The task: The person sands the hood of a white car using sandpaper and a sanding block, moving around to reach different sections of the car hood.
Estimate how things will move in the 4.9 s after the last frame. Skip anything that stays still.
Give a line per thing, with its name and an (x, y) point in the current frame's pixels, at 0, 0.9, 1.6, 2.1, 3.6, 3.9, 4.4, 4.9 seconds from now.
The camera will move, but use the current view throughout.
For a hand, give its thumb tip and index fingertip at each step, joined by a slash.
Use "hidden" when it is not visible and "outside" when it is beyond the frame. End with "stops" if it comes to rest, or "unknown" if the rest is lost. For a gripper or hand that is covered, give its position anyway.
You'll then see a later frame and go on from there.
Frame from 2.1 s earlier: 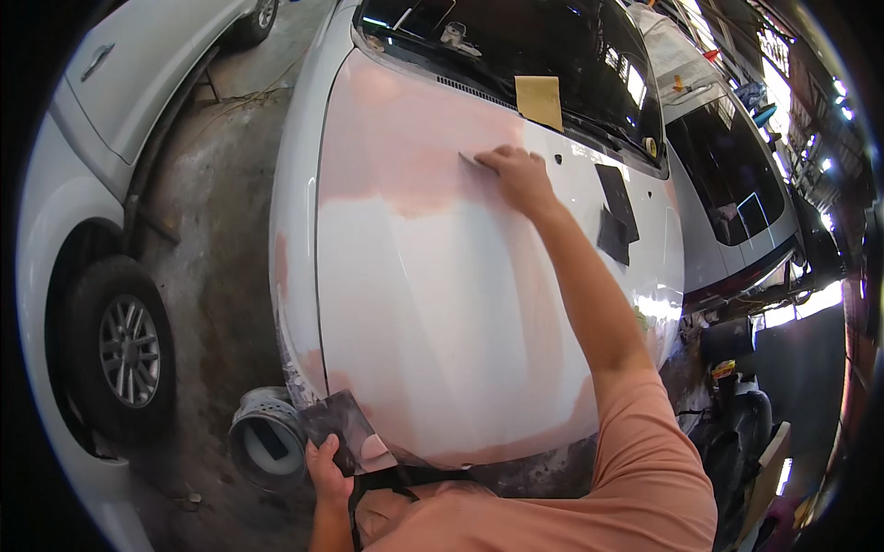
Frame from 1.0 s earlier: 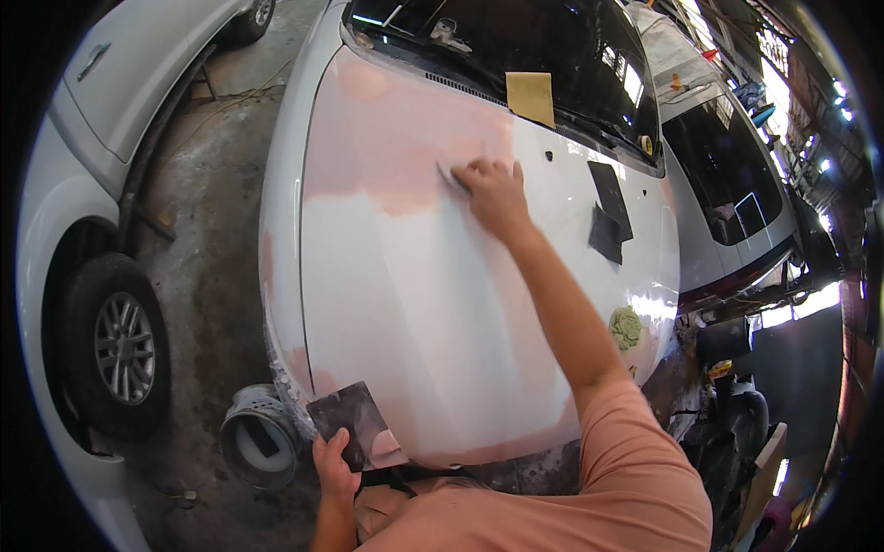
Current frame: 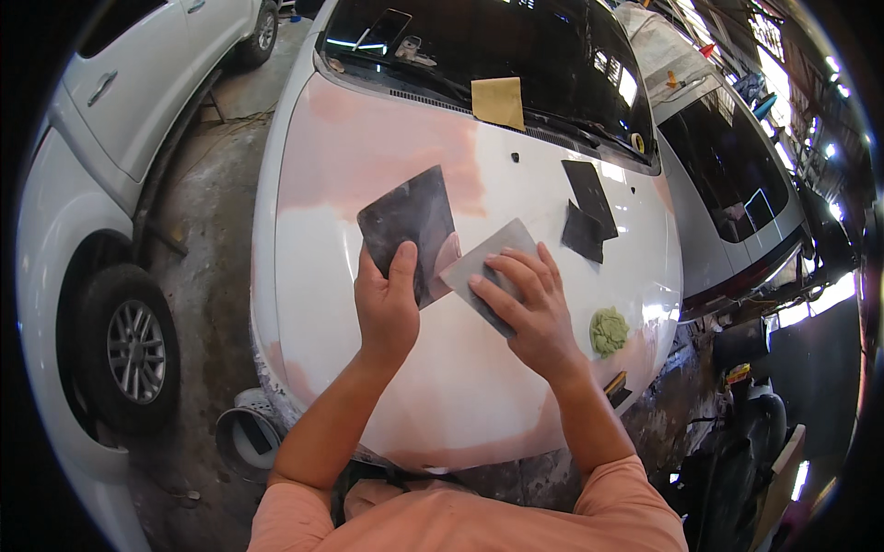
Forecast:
dark metal putty plate with pink filler: (412, 232) (330, 350) (339, 361) (340, 367) (353, 312) (343, 334) (365, 319) (433, 277)
small grey putty spreader: (492, 273) (450, 193) (457, 214) (463, 192) (453, 192) (454, 214) (453, 229) (479, 311)
left hand: (406, 244)/(404, 224) (316, 366)/(305, 344) (327, 373)/(320, 354) (320, 377)/(315, 359) (341, 327)/(331, 303) (332, 347)/(328, 328) (348, 324)/(347, 306) (415, 269)/(421, 258)
right hand: (499, 306)/(475, 283) (469, 196)/(451, 187) (483, 213)/(460, 199) (485, 197)/(465, 185) (475, 202)/(446, 186) (475, 222)/(447, 204) (482, 232)/(454, 219) (496, 334)/(472, 305)

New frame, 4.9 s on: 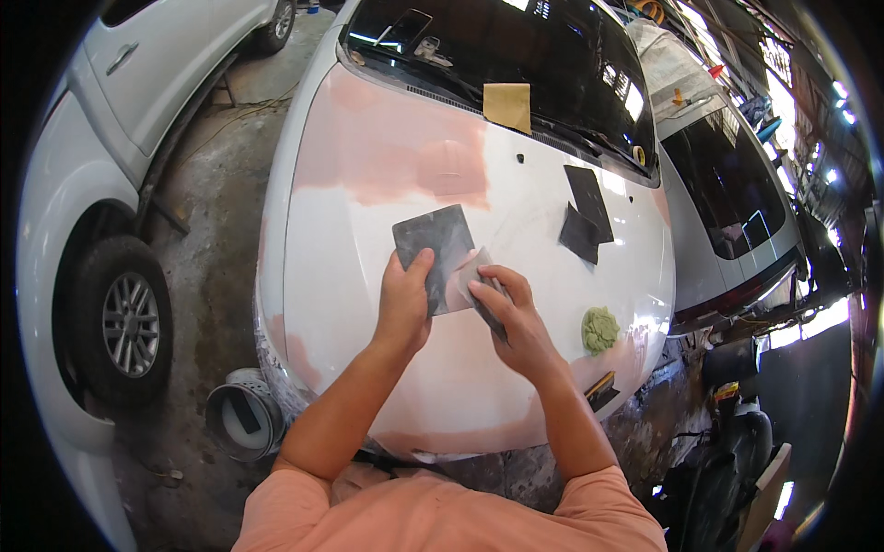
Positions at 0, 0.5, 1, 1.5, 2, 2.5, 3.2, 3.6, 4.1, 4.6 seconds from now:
dark metal putty plate with pink filler: (438, 258) (422, 242) (331, 291) (319, 308) (337, 307) (338, 311) (390, 257) (421, 230) (366, 199) (359, 290)
small grey putty spreader: (479, 291) (499, 265) (448, 151) (435, 145) (443, 217) (434, 143) (455, 225) (494, 250) (483, 197) (446, 140)
left hand: (422, 248)/(428, 240) (414, 256)/(415, 235) (315, 308)/(308, 286) (305, 324)/(300, 302) (323, 322)/(317, 298) (324, 325)/(321, 303) (368, 251)/(374, 242) (405, 218)/(413, 212) (356, 210)/(354, 196) (347, 300)/(344, 282)
right hand: (493, 315)/(474, 283) (504, 294)/(480, 267) (469, 164)/(445, 149) (454, 163)/(435, 141) (463, 217)/(438, 199) (451, 152)/(433, 138) (470, 248)/(445, 217) (510, 275)/(482, 245) (490, 205)/(465, 189) (467, 149)/(445, 136)

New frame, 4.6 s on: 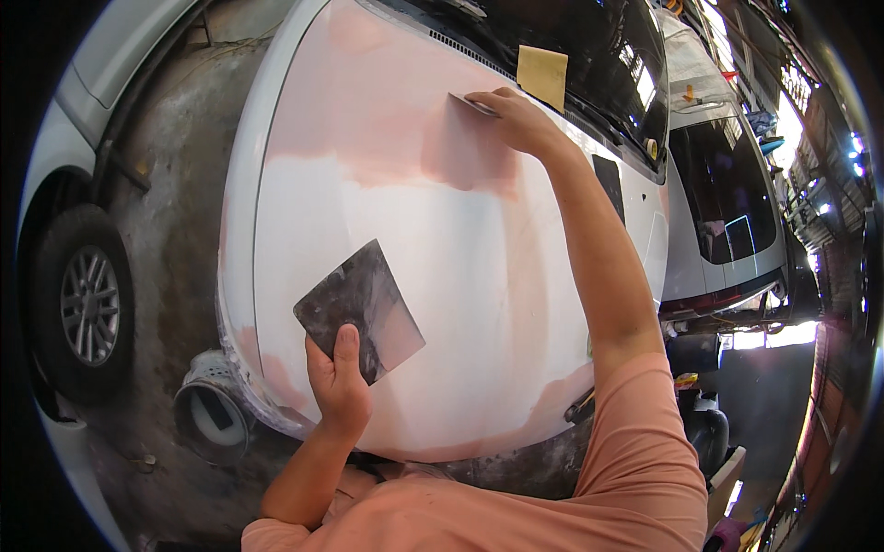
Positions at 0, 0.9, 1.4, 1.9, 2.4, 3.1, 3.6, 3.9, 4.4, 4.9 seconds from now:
dark metal putty plate with pink filler: (359, 312) (358, 326) (375, 331) (441, 346) (388, 504) hidden hidden hidden hidden (83, 133)
small grey putty spreader: (472, 105) (487, 104) (485, 180) (533, 387) (515, 470) outside hidden hidden (51, 283) (129, 212)
left hand: (345, 329)/(338, 298) (342, 341)/(339, 315) (361, 343)/(360, 317) (421, 339)/(426, 321) (371, 512)/(356, 481) unknown
right hand: (497, 120)/(472, 99) (518, 118)/(490, 97) (513, 199)/(486, 170) (522, 405)/(523, 381) (518, 477)/(502, 478) outside unknown

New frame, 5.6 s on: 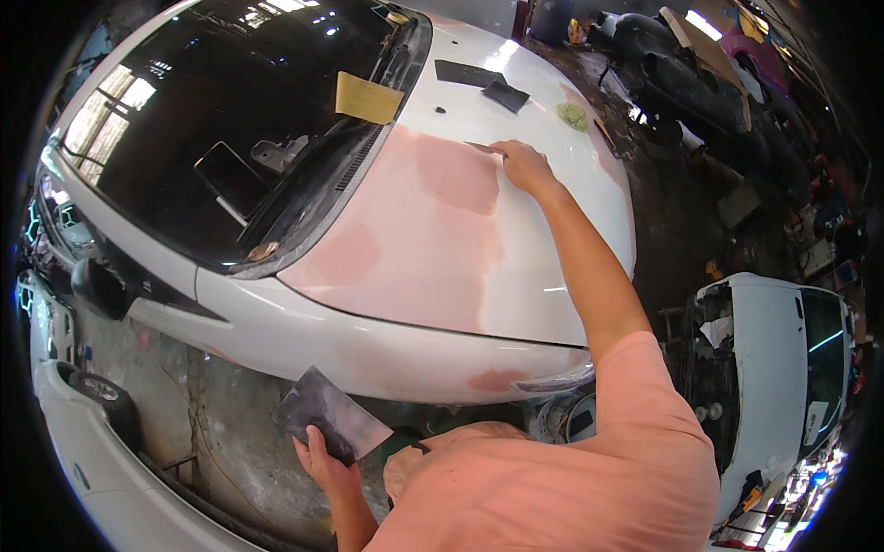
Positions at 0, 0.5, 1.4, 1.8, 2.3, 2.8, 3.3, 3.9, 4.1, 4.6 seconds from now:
dark metal putty plate with pink filler: (331, 417) (319, 361) (325, 353) (345, 335) (438, 247) (423, 225) (329, 276) (311, 290) (317, 292) (412, 245)
small grey putty spreader: (485, 148) (485, 150) (486, 148) (488, 217) (478, 270) (495, 238) (434, 133) (431, 145) (433, 194) (449, 270)
left hand: (307, 426)/(302, 408) (289, 366)/(290, 351) (297, 353)/(300, 336) (320, 336)/(326, 318) (423, 236)/(431, 229) (402, 225)/(405, 210) (311, 293)/(308, 269) (294, 308)/(293, 283) (300, 307)/(301, 280) (396, 237)/(408, 228)
right hand: (512, 159)/(493, 149) (511, 159)/(496, 152) (509, 153)/(494, 147) (517, 224)/(495, 214) (480, 310)/(474, 261) (513, 273)/(478, 239) (462, 141)/(437, 134) (459, 153)/(434, 146) (460, 200)/(433, 189) (453, 307)/(429, 266)

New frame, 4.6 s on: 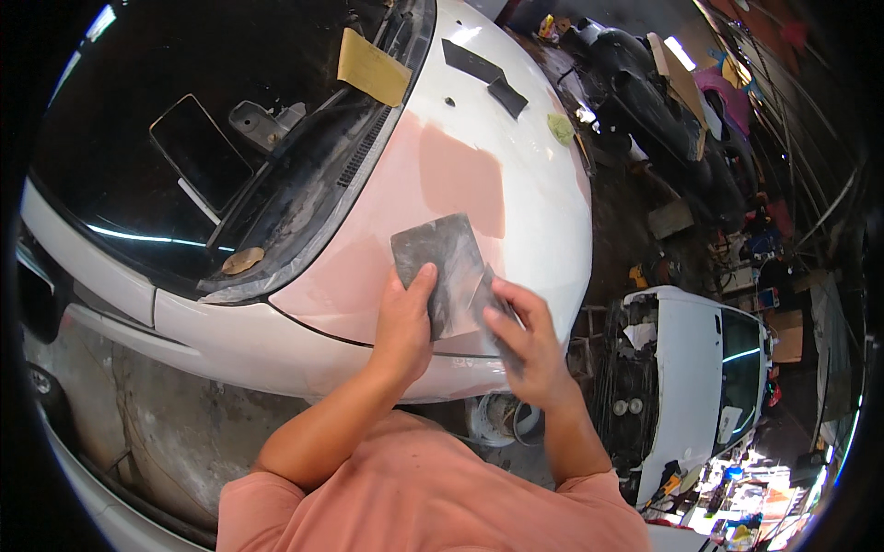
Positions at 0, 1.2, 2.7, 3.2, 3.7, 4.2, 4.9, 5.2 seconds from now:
dark metal putty plate with pink filler: (441, 276) (436, 323) (338, 319) (311, 331) (336, 334) (339, 338) (379, 320) (469, 285)
small grey putty spreader: (495, 316) (516, 239) (465, 140) (458, 144) (502, 194) (473, 148) (499, 262) (517, 329)
left hand: (427, 267)/(431, 252) (423, 323)/(409, 304) (329, 354)/(304, 312) (300, 365)/(278, 326) (324, 366)/(311, 328) (329, 368)/(310, 333) (366, 338)/(354, 307) (463, 276)/(457, 262)
right hand: (488, 349)/(483, 315) (532, 250)/(510, 245) (490, 151)/(461, 135) (489, 162)/(458, 142) (521, 211)/(494, 185) (500, 165)/(474, 145) (518, 285)/(497, 253) (513, 356)/(508, 317)

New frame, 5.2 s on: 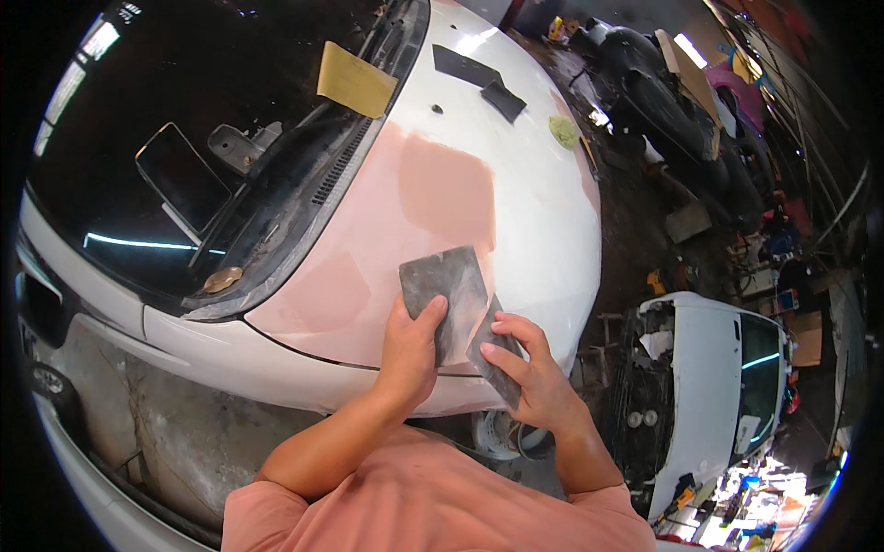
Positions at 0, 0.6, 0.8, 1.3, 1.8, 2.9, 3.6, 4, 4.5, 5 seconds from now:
dark metal putty plate with pink filler: (446, 305) (408, 371) (417, 366) (470, 296) (411, 349) (394, 373) (355, 416) (429, 463) (478, 520) (541, 518)
small grey putty spreader: (496, 352) (409, 197) (473, 228) (542, 321) (502, 182) (489, 158) (518, 316) (457, 526) (518, 526) outside
left hand: (438, 296)/(435, 280) (401, 381)/(382, 357) (410, 377)/(393, 353) (464, 292)/(454, 277) (400, 357)/(381, 326) (382, 385)/(362, 359) (333, 422)/(332, 397) (421, 462)/(426, 442) (478, 521)/(482, 501) (537, 525)/(538, 507)
right hand: (495, 379)/(482, 341) (431, 199)/(400, 204) (491, 236)/(463, 244) (539, 353)/(536, 327) (522, 191)/(500, 171) (516, 162)/(496, 157) (536, 329)/(521, 308) (454, 528)/(447, 524) (511, 541)/(510, 525) outside

